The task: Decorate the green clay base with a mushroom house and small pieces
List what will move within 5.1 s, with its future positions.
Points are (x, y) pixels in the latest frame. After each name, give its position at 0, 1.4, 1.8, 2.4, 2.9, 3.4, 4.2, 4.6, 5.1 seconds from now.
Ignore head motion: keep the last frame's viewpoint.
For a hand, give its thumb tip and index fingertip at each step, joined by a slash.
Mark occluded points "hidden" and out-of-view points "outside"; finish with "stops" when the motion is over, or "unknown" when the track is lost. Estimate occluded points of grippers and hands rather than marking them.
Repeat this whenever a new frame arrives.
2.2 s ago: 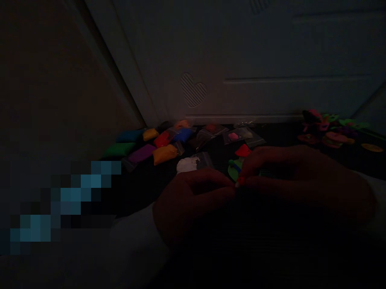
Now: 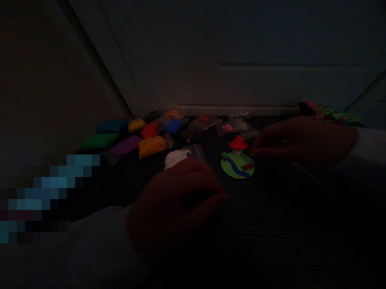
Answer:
small red clay mushroom piece: (254, 152) (247, 151) stops
left hand: (222, 196)/(225, 195) (221, 199)/(224, 200) (220, 199)/(225, 197) (235, 217)/(235, 177) (235, 219)/(234, 179) (235, 220)/(234, 179) (236, 217)/(233, 178) (233, 212)/(232, 175) (229, 206)/(230, 174)
right hand: (257, 153)/(254, 153) (248, 152)/(247, 152) (248, 152)/(247, 152) (248, 152)/(247, 152) (248, 152)/(246, 152) (247, 151)/(247, 151) (261, 144)/(256, 145) (268, 162)/(251, 161) (306, 148)/(288, 147)

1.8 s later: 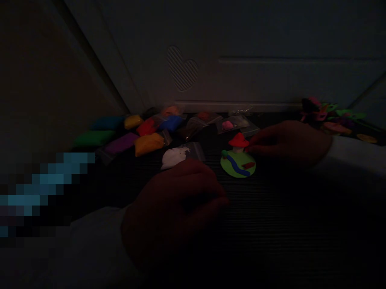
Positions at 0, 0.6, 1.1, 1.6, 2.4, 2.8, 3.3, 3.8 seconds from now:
left hand: (221, 200)/(225, 198) (235, 218)/(236, 177) (236, 220)/(235, 178) (236, 221)/(235, 178) (237, 219)/(234, 177) (234, 213)/(233, 175) (230, 207)/(230, 173) (229, 205)/(231, 173)
right hand: (249, 150)/(248, 150) (249, 150)/(247, 150) (249, 150)/(247, 150) (248, 149)/(248, 149) (263, 142)/(258, 143) (269, 161)/(251, 159) (311, 146)/(292, 144) unknown

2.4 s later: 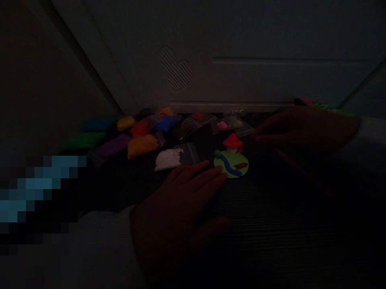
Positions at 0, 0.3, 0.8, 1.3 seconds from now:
left hand: (230, 219)/(228, 178) (227, 214)/(226, 175) (223, 208)/(224, 173) (223, 206)/(224, 173)
right hand: (256, 143)/(251, 143) (263, 161)/(246, 159) (301, 146)/(283, 144) unknown

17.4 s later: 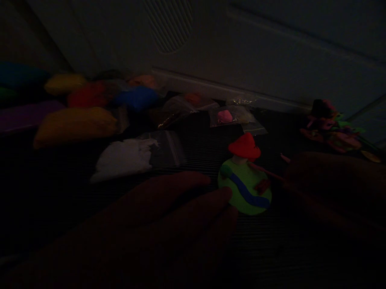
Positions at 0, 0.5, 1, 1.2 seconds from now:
thin pink sculpting tool: hidden hidden (355, 177) (337, 173)

